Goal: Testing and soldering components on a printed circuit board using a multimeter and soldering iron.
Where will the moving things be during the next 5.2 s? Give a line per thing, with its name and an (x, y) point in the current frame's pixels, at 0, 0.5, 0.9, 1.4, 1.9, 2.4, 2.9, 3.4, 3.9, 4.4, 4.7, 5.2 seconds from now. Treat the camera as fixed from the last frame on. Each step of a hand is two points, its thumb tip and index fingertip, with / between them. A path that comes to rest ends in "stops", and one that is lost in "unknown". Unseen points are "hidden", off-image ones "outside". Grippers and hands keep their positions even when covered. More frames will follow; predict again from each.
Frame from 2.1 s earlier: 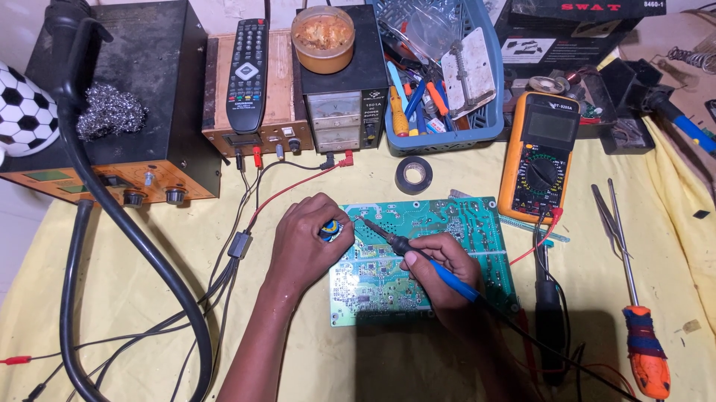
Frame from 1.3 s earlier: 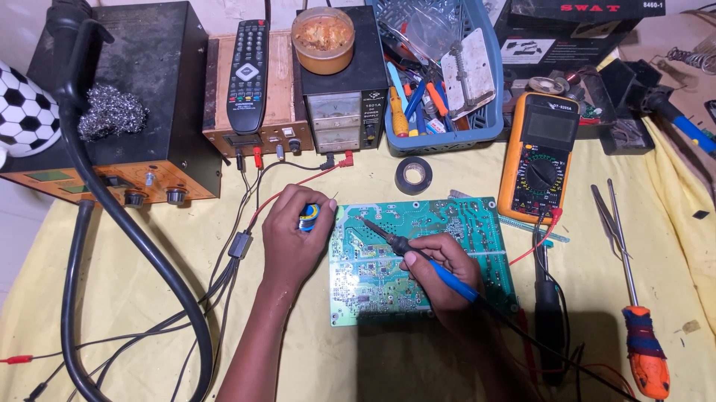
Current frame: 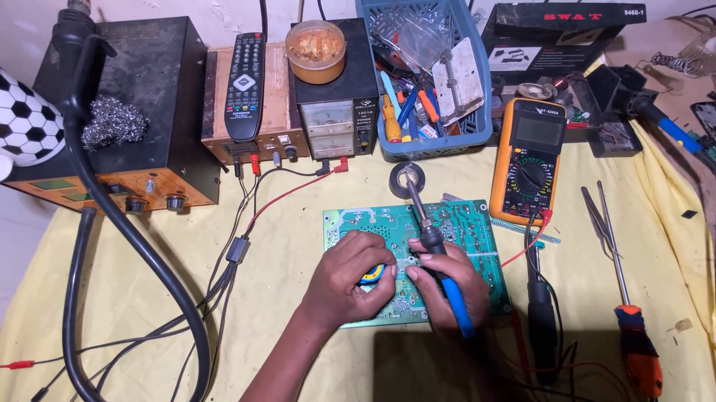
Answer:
blue-handled soldering iron: (441, 261) (444, 260) (444, 261) (496, 256) (492, 257) (487, 257) stops
small blue and yellow solder wire spool: (371, 275) (374, 262) (362, 251) (324, 239) (349, 253) (354, 257) (356, 257) stops
left hand: (392, 263)/(390, 265) (401, 263)/(394, 245) (384, 247)/(386, 241) (352, 229)/(348, 229) (372, 251)/(369, 253) (376, 248)/(375, 254) stops
right hand: (408, 272)/(422, 259) (416, 261)/(426, 263) (416, 266)/(424, 259) (479, 256)/(479, 239) (475, 251)/(466, 249) (467, 253)/(459, 246) stops

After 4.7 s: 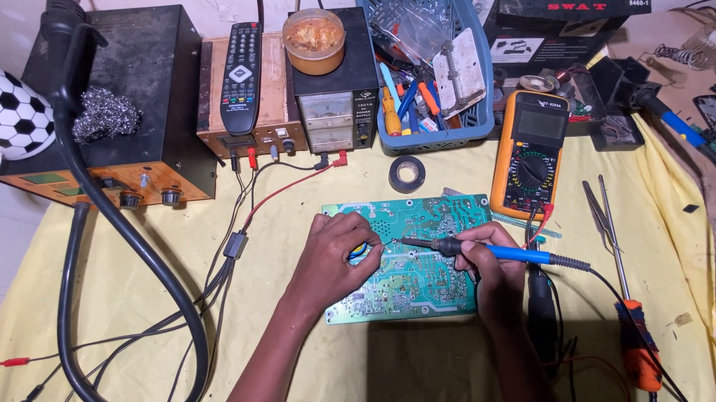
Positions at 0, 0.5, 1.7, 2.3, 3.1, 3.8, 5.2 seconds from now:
small blue and yellow solder wire spool: (358, 251) (360, 252) (364, 252) (366, 252) (367, 250) (344, 234) (360, 242)
left hand: (379, 244)/(376, 251) (381, 244)/(378, 251) (383, 244)/(380, 249) (387, 241)/(385, 246) (387, 240)/(385, 246) (365, 222)/(365, 221) (386, 242)/(386, 241)
right hand: (466, 245)/(457, 241) (468, 245)/(458, 240) (467, 245)/(458, 242) (467, 244)/(457, 241) (468, 243)/(458, 241) (471, 244)/(461, 238) (475, 260)/(458, 228)

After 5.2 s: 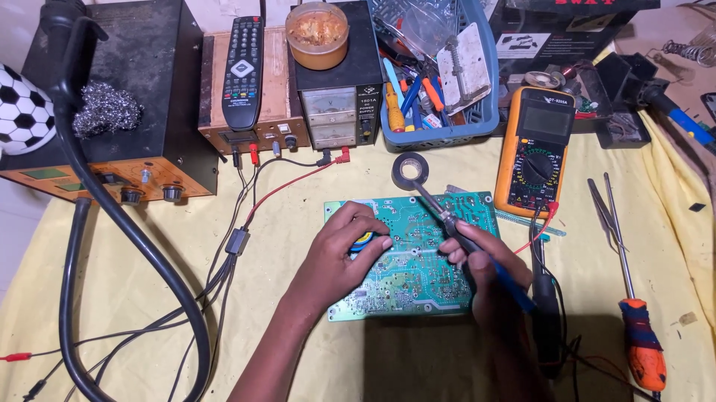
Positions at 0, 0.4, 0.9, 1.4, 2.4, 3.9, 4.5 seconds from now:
blue-handled soldering iron: (478, 252) (498, 263) (491, 263) (492, 264) (491, 262) (496, 261) (439, 275)
small blue and yellow solder wire spool: (361, 240) (358, 240) (359, 240) (359, 241) (362, 244) (315, 223) (318, 236)
left hand: (388, 240)/(388, 239) (380, 238)/(378, 238) (379, 238)/(376, 241) (379, 239)/(377, 242) (380, 239)/(378, 245) (339, 216)/(337, 218) (338, 238)/(339, 240)
right hand: (479, 259)/(461, 226) (483, 246)/(468, 245) (471, 246)/(458, 249) (473, 248)/(458, 249) (470, 247)/(457, 248) (486, 244)/(473, 238) (422, 268)/(411, 259)

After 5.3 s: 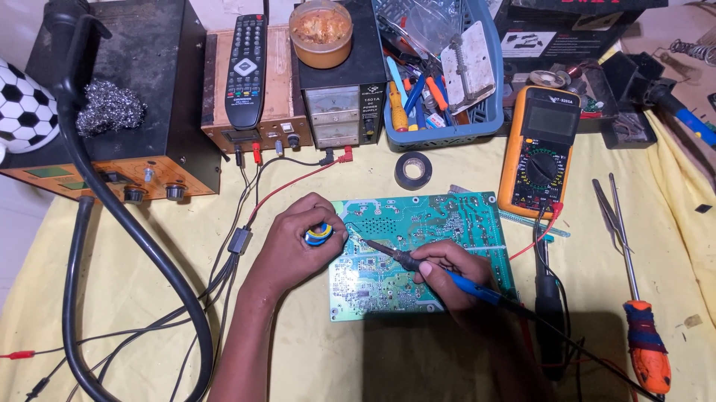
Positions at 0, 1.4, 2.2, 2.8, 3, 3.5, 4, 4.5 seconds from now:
small blue and yellow solder wire spool: (318, 233) (283, 257) (323, 255) (327, 255) stops
left hand: (341, 234)/(344, 237) (299, 252)/(306, 245) (344, 243)/(338, 249) stops

